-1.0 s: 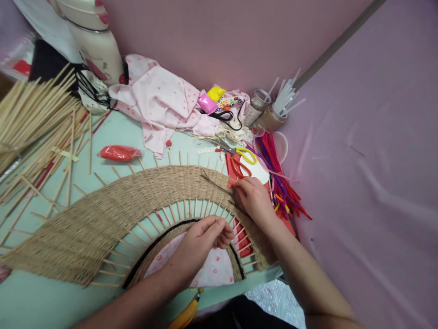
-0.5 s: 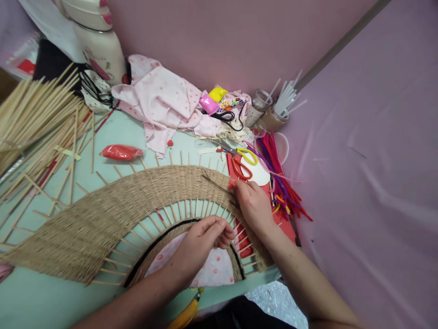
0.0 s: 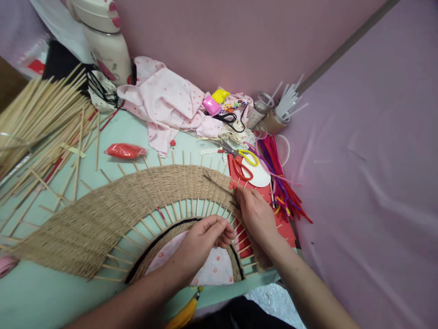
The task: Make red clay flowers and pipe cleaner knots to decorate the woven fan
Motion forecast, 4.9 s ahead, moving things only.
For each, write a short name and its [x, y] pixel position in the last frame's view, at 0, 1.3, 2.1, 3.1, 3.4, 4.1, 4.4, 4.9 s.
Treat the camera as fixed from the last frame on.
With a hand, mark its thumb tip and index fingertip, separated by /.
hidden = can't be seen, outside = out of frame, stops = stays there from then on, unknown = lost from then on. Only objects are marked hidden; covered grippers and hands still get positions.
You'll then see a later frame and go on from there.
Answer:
small red clay lump: [172, 143] [172, 143] [171, 145] [211, 236] [222, 244] [184, 195] [187, 151] [183, 149]
red clay petal: hidden hidden hidden hidden hidden [262, 238] [255, 241] [252, 217]
left hand: [230, 220]/[232, 233] [230, 223]/[233, 238] [211, 222]/[214, 233] [211, 225]/[206, 217] [223, 238]/[218, 232] [185, 196]/[191, 189] [185, 151]/[179, 154] [204, 147]/[203, 136]
right hand: [241, 200]/[236, 186] [252, 196]/[244, 182] [178, 142]/[172, 143] [216, 226]/[210, 229] [224, 239]/[220, 239] [259, 238]/[255, 227] [262, 233]/[253, 235] [256, 217]/[253, 210]

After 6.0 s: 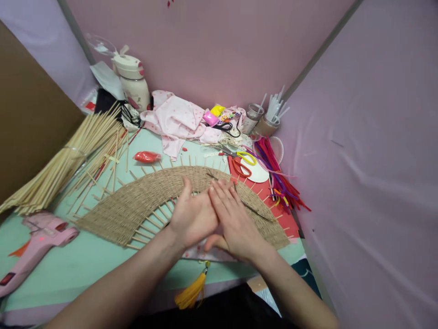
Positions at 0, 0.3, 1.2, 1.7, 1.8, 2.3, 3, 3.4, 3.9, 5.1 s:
red clay petal: hidden hidden hidden hidden hidden hidden [225, 207] [236, 180] stops
right hand: [191, 259]/[201, 196] [192, 265]/[201, 196] [205, 255]/[208, 186] [219, 213]/[213, 200] [217, 220]/[210, 203] [210, 242]/[211, 198] [228, 207]/[224, 207] [242, 181]/[241, 178] [241, 181]/[238, 176] [240, 188]/[234, 176]

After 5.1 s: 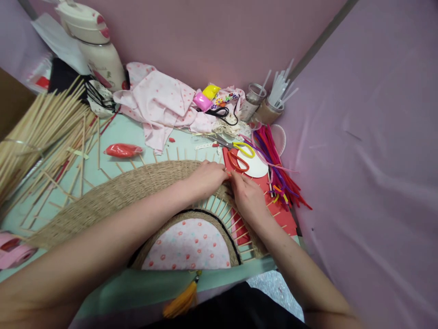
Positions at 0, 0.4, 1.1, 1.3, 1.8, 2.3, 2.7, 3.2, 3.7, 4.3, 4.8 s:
left hand: [225, 179]/[226, 182] [226, 183]/[228, 182] [225, 184]/[231, 181] [224, 184]/[231, 180] [225, 185]/[230, 182] [225, 176]/[229, 175] [222, 175]/[228, 177] [223, 177]/[230, 176] [223, 177]/[231, 174] [227, 183]/[232, 182] [149, 140]/[150, 129]
right hand: [235, 185]/[230, 172] [238, 186]/[234, 167] [243, 188]/[237, 172] [243, 188]/[236, 173] [242, 190]/[233, 174] [243, 188]/[235, 170] [241, 187]/[234, 170] [240, 188]/[234, 170] [241, 188]/[234, 171] [244, 188]/[237, 172] [241, 162]/[233, 157]

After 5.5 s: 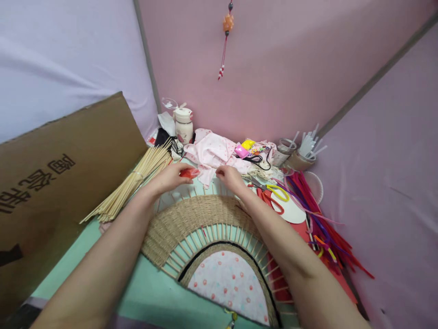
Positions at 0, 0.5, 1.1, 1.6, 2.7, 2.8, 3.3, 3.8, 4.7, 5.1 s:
red clay packet: [189, 173] [213, 181] [217, 185] [218, 188] [219, 188] [218, 186] hidden hidden [186, 174] [186, 174]
yellow clay packet: [248, 143] [248, 143] [248, 143] [248, 143] [248, 143] [248, 143] [247, 144] [249, 135] [256, 184] [249, 180]
left hand: [193, 180]/[196, 174] [219, 189]/[222, 180] [225, 192]/[225, 184] [228, 191]/[229, 183] [224, 178]/[225, 180] [224, 179]/[224, 179] [191, 165]/[193, 169] [205, 164]/[201, 151] [255, 186]/[255, 180] [251, 180]/[249, 187]
right hand: [217, 174]/[214, 174] [224, 176]/[224, 176] [231, 186]/[230, 188] [232, 189]/[225, 188] [224, 178]/[226, 181] [223, 175]/[225, 179] [247, 139]/[249, 138] [248, 137]/[255, 128] [268, 186]/[270, 193] [249, 182]/[251, 188]

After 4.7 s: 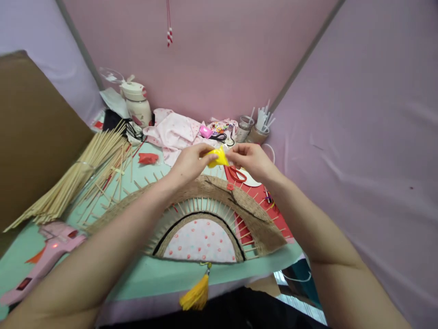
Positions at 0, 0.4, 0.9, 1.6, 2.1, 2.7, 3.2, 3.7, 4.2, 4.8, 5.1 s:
yellow clay packet: [218, 157] [212, 154] [207, 151] [207, 156] [206, 157] [207, 158] [206, 156] [206, 155] stops
left hand: [215, 157]/[215, 152] [213, 154]/[213, 162] [208, 155]/[208, 161] [208, 159]/[205, 160] [209, 158]/[206, 161] [204, 157]/[207, 160] [205, 156]/[206, 160] [204, 155]/[205, 159] [206, 160]/[204, 153] [206, 158]/[207, 147] [209, 157]/[210, 143]
right hand: [225, 155]/[228, 161] [211, 156]/[214, 161] [206, 155]/[209, 160] [206, 159]/[207, 160] [205, 159]/[207, 161] [209, 159]/[209, 161] [208, 158]/[207, 159] [208, 156]/[209, 157] [213, 155]/[213, 155] [212, 148]/[210, 149] [209, 151]/[207, 153]

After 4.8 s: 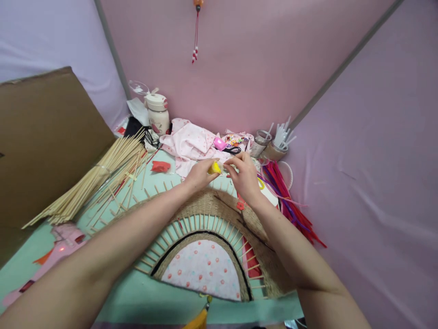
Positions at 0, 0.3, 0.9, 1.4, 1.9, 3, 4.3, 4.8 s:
yellow clay packet: [216, 168] [219, 168] [221, 167] [204, 165] [192, 171] stops
small yellow clay piece: hidden hidden hidden [234, 160] hidden [225, 206] hidden [206, 225]
left hand: [218, 172]/[220, 161] [221, 171]/[224, 157] [220, 171]/[223, 162] [204, 170]/[204, 162] [234, 163]/[232, 172] [226, 208]/[234, 205] [193, 190]/[232, 196] [194, 191]/[225, 190]
right hand: [226, 164]/[223, 165] [222, 166]/[220, 167] [228, 166]/[228, 168] [234, 161]/[234, 162] [231, 168]/[229, 170] [244, 213]/[236, 200] [195, 296]/[207, 215] [207, 282]/[211, 211]

